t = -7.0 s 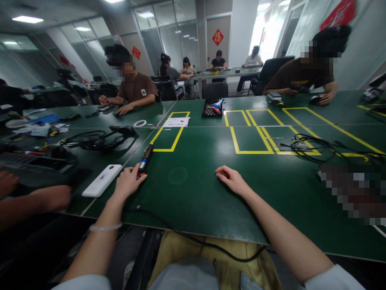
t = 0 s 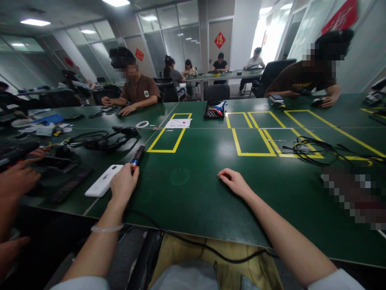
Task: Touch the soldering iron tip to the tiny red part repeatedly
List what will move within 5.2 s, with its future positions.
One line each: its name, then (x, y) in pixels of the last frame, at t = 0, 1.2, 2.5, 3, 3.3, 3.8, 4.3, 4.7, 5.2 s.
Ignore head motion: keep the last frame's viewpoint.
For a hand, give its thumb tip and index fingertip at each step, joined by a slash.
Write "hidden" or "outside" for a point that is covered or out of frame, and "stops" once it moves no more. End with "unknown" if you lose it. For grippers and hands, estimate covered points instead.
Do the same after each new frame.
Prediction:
black and blue corded tool (soldering iron): (137, 159) (136, 162) (135, 162) (182, 157) (212, 157) (217, 158) (215, 157) (185, 157) (142, 156)
left hand: (140, 168)/(137, 169) (219, 176)/(217, 174) (137, 178)/(134, 171) (186, 175)/(183, 162) (213, 178)/(212, 162) (219, 178)/(216, 163) (217, 175)/(211, 160) (185, 172)/(179, 160) (144, 168)/(137, 161)

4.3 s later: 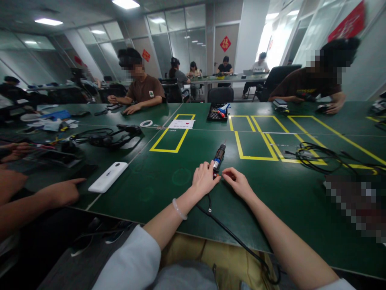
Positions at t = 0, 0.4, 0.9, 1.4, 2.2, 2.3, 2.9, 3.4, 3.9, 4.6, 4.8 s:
black and blue corded tool (soldering iron): (218, 160) (189, 157) (147, 155) (142, 154) (141, 158) (141, 158) (141, 158) (141, 158) (141, 157) (194, 157) (214, 159)
left hand: (219, 177)/(214, 162) (188, 173)/(182, 161) (147, 167)/(141, 160) (143, 164)/(138, 164) (221, 173)/(220, 175) (222, 175)/(219, 176) (221, 179)/(219, 175) (212, 174)/(212, 169) (140, 174)/(138, 166) (197, 175)/(193, 164) (214, 179)/(211, 164)

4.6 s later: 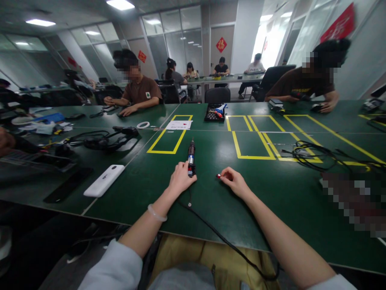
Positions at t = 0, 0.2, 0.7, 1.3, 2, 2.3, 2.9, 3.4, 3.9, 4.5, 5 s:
black and blue corded tool (soldering iron): (191, 158) (211, 160) (216, 161) (215, 159) (152, 158) (135, 159) stops
tiny red part: (218, 176) (219, 175) (218, 176) hidden hidden hidden (189, 168) (216, 177) stops
left hand: (195, 176)/(190, 165) (212, 179)/(209, 165) (217, 181)/(214, 165) (218, 177)/(212, 162) (152, 172)/(146, 163) (135, 173)/(129, 165) (190, 165)/(192, 164) (216, 174)/(217, 174) (218, 179)/(216, 175) (216, 179)/(215, 176) (197, 174)/(198, 166)

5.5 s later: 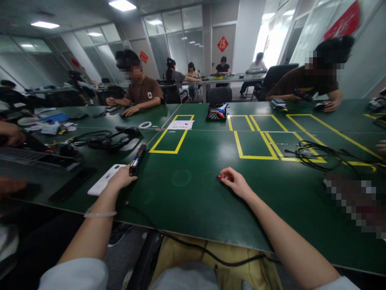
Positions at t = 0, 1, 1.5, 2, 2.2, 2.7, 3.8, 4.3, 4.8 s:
black and blue corded tool (soldering iron): (138, 160) (216, 159) (219, 160) (218, 160) (218, 160) (217, 159) (143, 156) stops
left hand: (137, 176)/(133, 169) (219, 179)/(215, 163) (220, 180)/(218, 163) (220, 180)/(217, 164) (220, 181)/(217, 164) (222, 176)/(215, 161) (145, 169)/(138, 162) (174, 160)/(174, 161) (223, 172)/(223, 172)

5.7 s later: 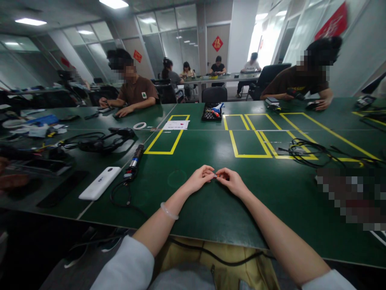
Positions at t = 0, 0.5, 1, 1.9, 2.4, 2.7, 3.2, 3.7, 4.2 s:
black and blue corded tool (soldering iron): (134, 161) (135, 159) (138, 161) (213, 161) (213, 159) (204, 160) (152, 160) (134, 159) (133, 162)
tiny red part: (215, 176) (214, 177) (214, 177) (215, 175) (214, 175) (201, 176) (147, 175) (128, 173) (210, 172)
left hand: (215, 176)/(214, 171) (142, 173)/(133, 163) (141, 176)/(135, 169) (214, 182)/(212, 164) (217, 176)/(212, 162) (205, 178)/(201, 163) (152, 175)/(146, 164) (133, 172)/(127, 173) (212, 171)/(213, 167)

